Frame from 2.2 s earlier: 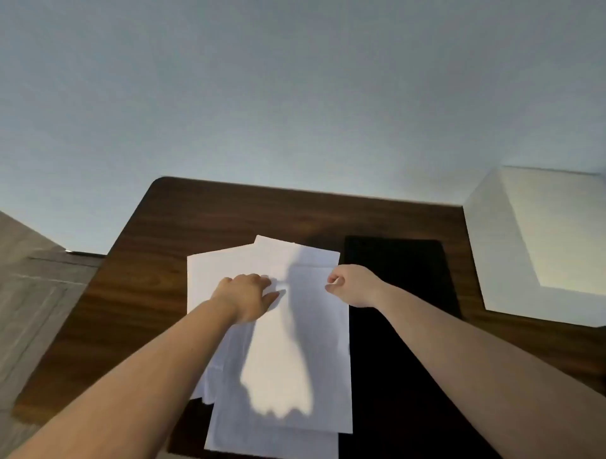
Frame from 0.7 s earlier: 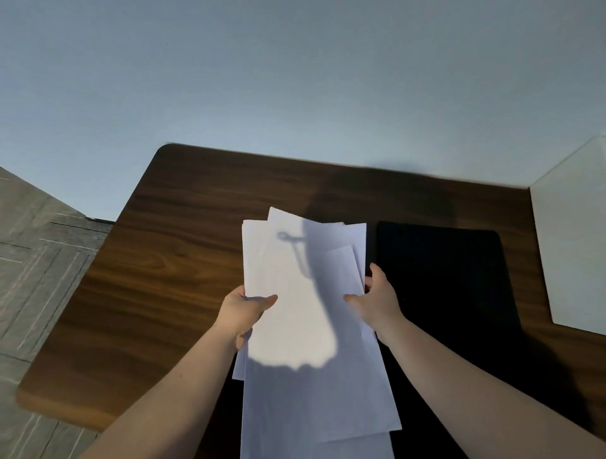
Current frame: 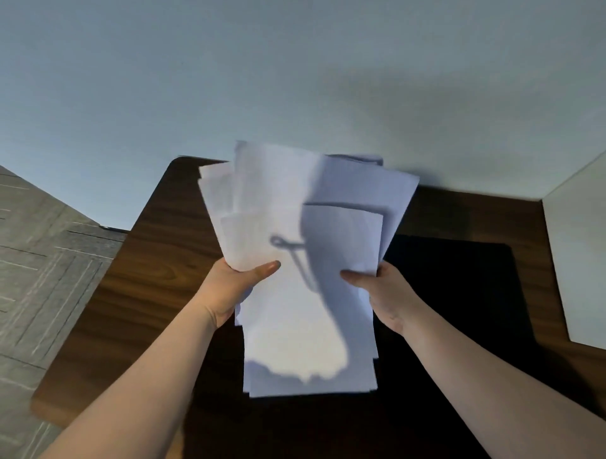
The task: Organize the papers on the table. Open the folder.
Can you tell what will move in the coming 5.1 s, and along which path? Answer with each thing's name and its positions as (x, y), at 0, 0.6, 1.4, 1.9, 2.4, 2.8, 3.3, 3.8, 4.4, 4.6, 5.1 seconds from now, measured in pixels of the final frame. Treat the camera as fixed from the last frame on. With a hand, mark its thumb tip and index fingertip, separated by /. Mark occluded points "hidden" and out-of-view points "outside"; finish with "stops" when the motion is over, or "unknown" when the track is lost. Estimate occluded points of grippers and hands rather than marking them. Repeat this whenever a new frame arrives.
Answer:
stack of white papers: (307, 274) (299, 194) (292, 219) (297, 214) (291, 230) (300, 232) (310, 221) (360, 264) (481, 312) (480, 311) (470, 309)
black clip folder: (459, 317) (459, 317) (459, 317) (459, 317) (459, 317) (459, 317) (459, 317) (459, 317) (459, 317) (459, 317) (413, 307)
left hand: (278, 263)/(272, 247) (245, 221)/(240, 200) (203, 173)/(227, 171) (200, 140)/(218, 155) (187, 159)/(216, 172) (268, 231)/(259, 208) (283, 225)/(275, 210) (342, 214)/(333, 232) (391, 291)/(364, 284) (401, 281)/(375, 278) (361, 261)/(321, 255)
right hand: (340, 277)/(337, 263) (339, 219)/(351, 193) (333, 219)/(347, 195) (326, 220)/(335, 191) (327, 230)/(331, 208) (334, 214)/(333, 207) (339, 227)/(341, 215) (398, 238)/(394, 225) (528, 287)/(520, 278) (526, 286)/(519, 277) (514, 276)/(509, 266)

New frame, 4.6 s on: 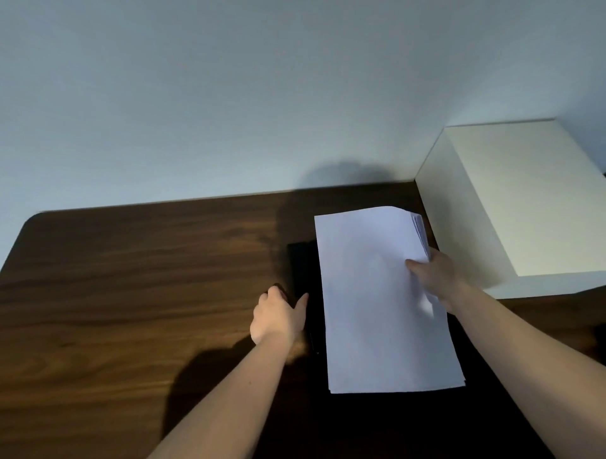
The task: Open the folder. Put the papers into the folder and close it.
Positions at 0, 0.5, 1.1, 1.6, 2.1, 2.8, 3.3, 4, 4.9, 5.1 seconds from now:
stack of white papers: (381, 299) (371, 300) (377, 306) (391, 313) (381, 317) (341, 305) (334, 311) (342, 290) (314, 289) (310, 285)
black clip folder: (360, 322) (318, 316) (283, 305) (253, 328) (244, 327) (183, 333) (239, 319) (250, 311) (243, 303) (242, 304)
left hand: (305, 292)/(282, 295) (264, 281)/(224, 285) (320, 313)/(285, 268) (264, 370)/(266, 303) (309, 329)/(274, 285) (162, 255)/(173, 223) (125, 308)/(93, 297) (278, 279)/(248, 280) (249, 277)/(246, 269) (242, 285)/(256, 272)
right hand: (410, 264)/(405, 257) (397, 259)/(394, 249) (395, 262)/(397, 251) (412, 270)/(410, 263) (402, 277)/(403, 267) (358, 267)/(365, 257) (351, 269)/(352, 260) (358, 250)/(362, 241) (329, 244)/(328, 238) (327, 242)/(327, 237)

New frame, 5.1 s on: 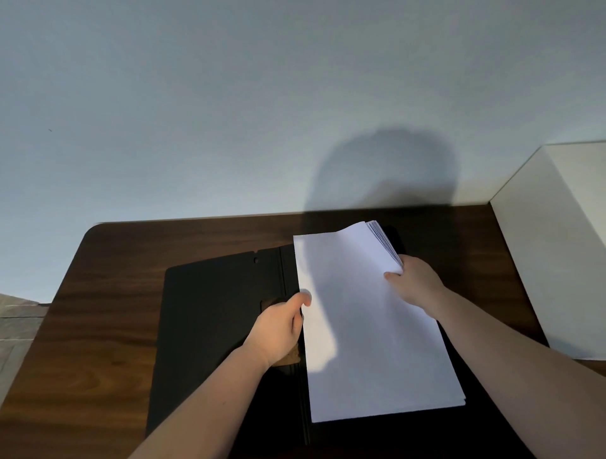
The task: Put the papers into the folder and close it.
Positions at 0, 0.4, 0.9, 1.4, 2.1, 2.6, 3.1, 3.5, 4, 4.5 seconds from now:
stack of white papers: (366, 320) (363, 326) (363, 324) (363, 326) (365, 325) (368, 323) (380, 318) (423, 320) (385, 323) (414, 304)
black clip folder: (292, 335) (293, 335) (292, 336) (292, 336) (294, 333) (298, 335) (302, 324) (370, 321) (378, 321) (410, 304)
left hand: (292, 315)/(308, 302) (296, 311)/(304, 312) (298, 315)/(305, 313) (306, 309)/(308, 308) (227, 303)/(197, 295) (199, 311)/(151, 337) (228, 245)/(235, 257) (437, 226)/(402, 257) (329, 297)/(303, 293) (352, 294)/(348, 280)
right hand: (389, 273)/(386, 266) (382, 275)/(380, 268) (384, 275)/(380, 270) (386, 278)/(383, 274) (414, 287)/(421, 274) (421, 290)/(421, 291) (438, 297)/(436, 291) (440, 293)/(438, 284) (439, 296)/(438, 285) (454, 286)/(458, 265)

